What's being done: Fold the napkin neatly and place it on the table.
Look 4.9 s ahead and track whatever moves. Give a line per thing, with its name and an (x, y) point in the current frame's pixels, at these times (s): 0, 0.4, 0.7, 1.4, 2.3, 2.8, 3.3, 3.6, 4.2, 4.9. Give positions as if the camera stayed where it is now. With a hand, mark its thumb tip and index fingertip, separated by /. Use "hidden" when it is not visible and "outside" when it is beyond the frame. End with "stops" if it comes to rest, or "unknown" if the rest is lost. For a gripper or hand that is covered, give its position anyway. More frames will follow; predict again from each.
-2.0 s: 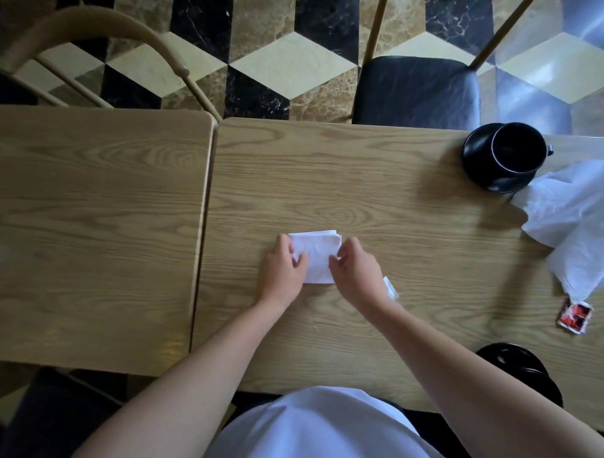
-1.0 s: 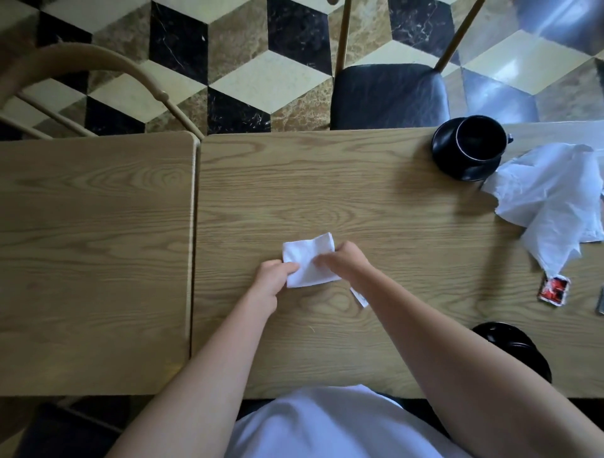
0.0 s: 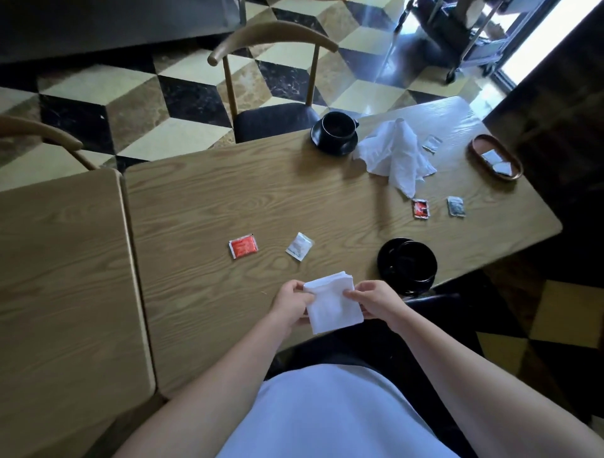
white cloth napkin: (333, 303) (340, 288) stops
white cloth napkin: (395, 154) (395, 154) (395, 154) (395, 154) (407, 127) (347, 143) (274, 140) (243, 152) (197, 73) (247, 243)
left hand: (311, 301)/(311, 292) (322, 286)/(320, 286) (317, 278)/(314, 279) (387, 203)/(392, 203) (383, 139)/(389, 133) (329, 117)/(314, 112) (169, 88)/(166, 91) (108, 68)/(92, 76) outside (190, 319)/(192, 323)
right hand: (345, 293)/(348, 301) (363, 277)/(364, 282) (360, 273)/(359, 273) (396, 180)/(394, 191) (465, 84)/(451, 84) (396, 111)/(385, 116) (338, 22)/(299, 54) (292, 46)/(280, 51) outside/(262, 10) (328, 260)/(323, 263)

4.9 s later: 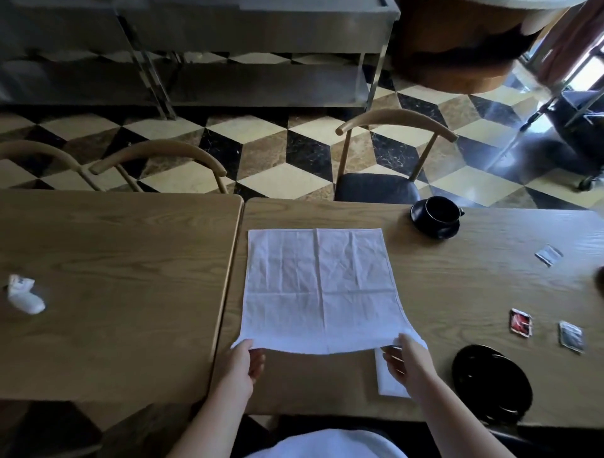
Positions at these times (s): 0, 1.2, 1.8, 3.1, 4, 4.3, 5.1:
white cloth napkin: (322, 292) (319, 257) (319, 251) (321, 257) (344, 226) (349, 164) (327, 294)
left hand: (255, 343)/(257, 347) (255, 229)/(258, 231) (313, 283)/(313, 285) (363, 278)/(364, 280) (307, 201)/(311, 199) (314, 121)/(323, 118) (289, 351)/(287, 337)
right hand: (398, 340)/(391, 340) (374, 228)/(375, 229) (318, 281)/(320, 285) (361, 231)/(360, 234) (389, 198)/(395, 200) (394, 126)/(390, 123) (373, 348)/(376, 345)

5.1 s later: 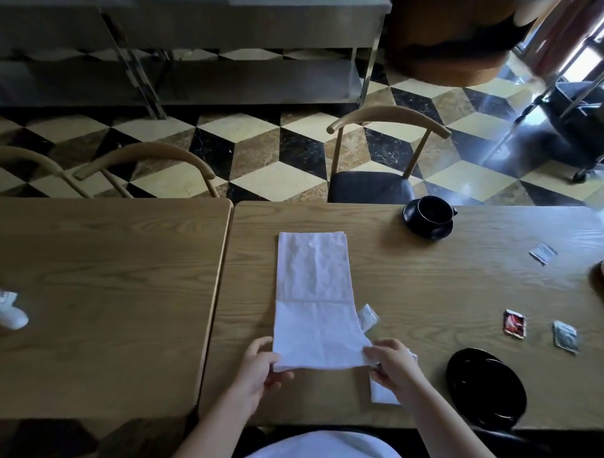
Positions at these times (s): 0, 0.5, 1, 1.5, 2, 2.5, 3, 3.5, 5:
white cloth napkin: (317, 301) (317, 259) (316, 258) (315, 258) (314, 262) (314, 264) (314, 263) (318, 304) (316, 292)
left hand: (278, 363)/(277, 347) (272, 270)/(281, 266) (281, 236)/(279, 239) (282, 237)/(282, 240) (308, 304)/(307, 298) (286, 293)/(282, 296) (281, 286)/(281, 287) (278, 331)/(270, 333) (305, 308)/(302, 306)
right hand: (365, 356)/(368, 353) (366, 264)/(359, 262) (344, 231)/(344, 240) (343, 239)/(347, 238) (312, 296)/(316, 295) (350, 292)/(354, 295) (345, 284)/(346, 292) (358, 331)/(366, 333) (327, 311)/(328, 312)

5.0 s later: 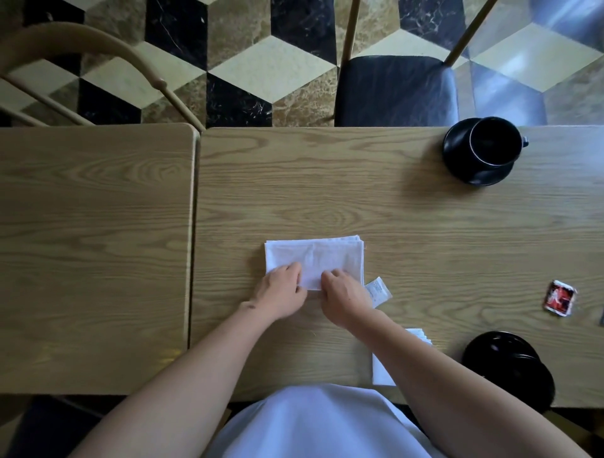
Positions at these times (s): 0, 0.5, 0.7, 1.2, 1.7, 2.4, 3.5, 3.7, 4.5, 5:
white cloth napkin: (314, 263) (314, 264) (314, 266) (292, 252) (316, 281) (317, 257) stops
left hand: (299, 286)/(296, 283) (305, 288)/(303, 289) (324, 299)/(326, 308) (301, 273)/(300, 276) (305, 308)/(281, 284) (291, 268)/(309, 279) (296, 241)/(288, 252) (303, 233)/(291, 253) (299, 276)/(299, 249) (300, 276)/(301, 246)
right hand: (327, 288)/(328, 289) (335, 250)/(336, 234) (334, 254)/(338, 236) (311, 263)/(317, 257) (321, 307)/(323, 305) (334, 254)/(330, 268) (338, 249)/(348, 271) (339, 244)/(348, 262) (329, 273)/(319, 264) (325, 273)/(318, 262)

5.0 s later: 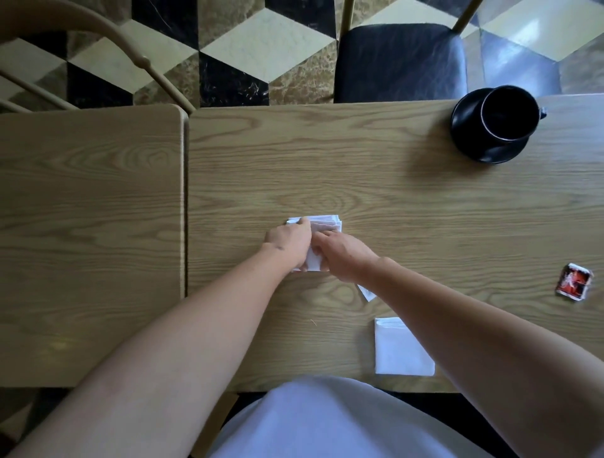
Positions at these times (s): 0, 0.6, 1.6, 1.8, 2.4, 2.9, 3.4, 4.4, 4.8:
white cloth napkin: (314, 242) (324, 238) (562, 263) outside (601, 140) (573, 121) (565, 115) (569, 130) (569, 130)
left hand: (298, 265)/(299, 233) (311, 247)/(304, 238) (544, 223)/(546, 234) (590, 221)/(593, 218) (573, 158)/(574, 149) (555, 142)/(560, 143) (561, 146)/(567, 107) (482, 212)/(475, 215) (366, 339)/(358, 329)
right hand: (324, 261)/(317, 250) (334, 248)/(344, 254) (600, 263)/(578, 263) outside outside (583, 129)/(592, 131) (581, 135)/(580, 104) (526, 215)/(520, 212) (425, 348)/(416, 342)

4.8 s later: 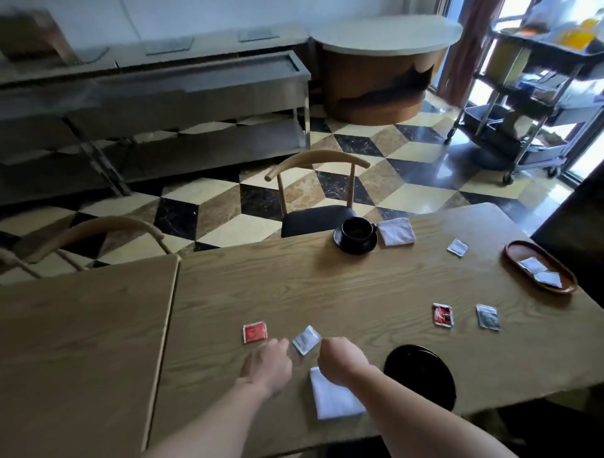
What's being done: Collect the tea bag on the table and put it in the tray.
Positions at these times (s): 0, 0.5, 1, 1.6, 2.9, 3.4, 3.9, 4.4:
left hand: (285, 353)/(283, 353) (230, 452)/(234, 421) (185, 365)/(179, 319) outside outside outside (77, 81)/(67, 28) (260, 412)/(255, 378)
right hand: (330, 358)/(328, 361) (261, 444)/(271, 415) (208, 360)/(231, 309) outside unknown

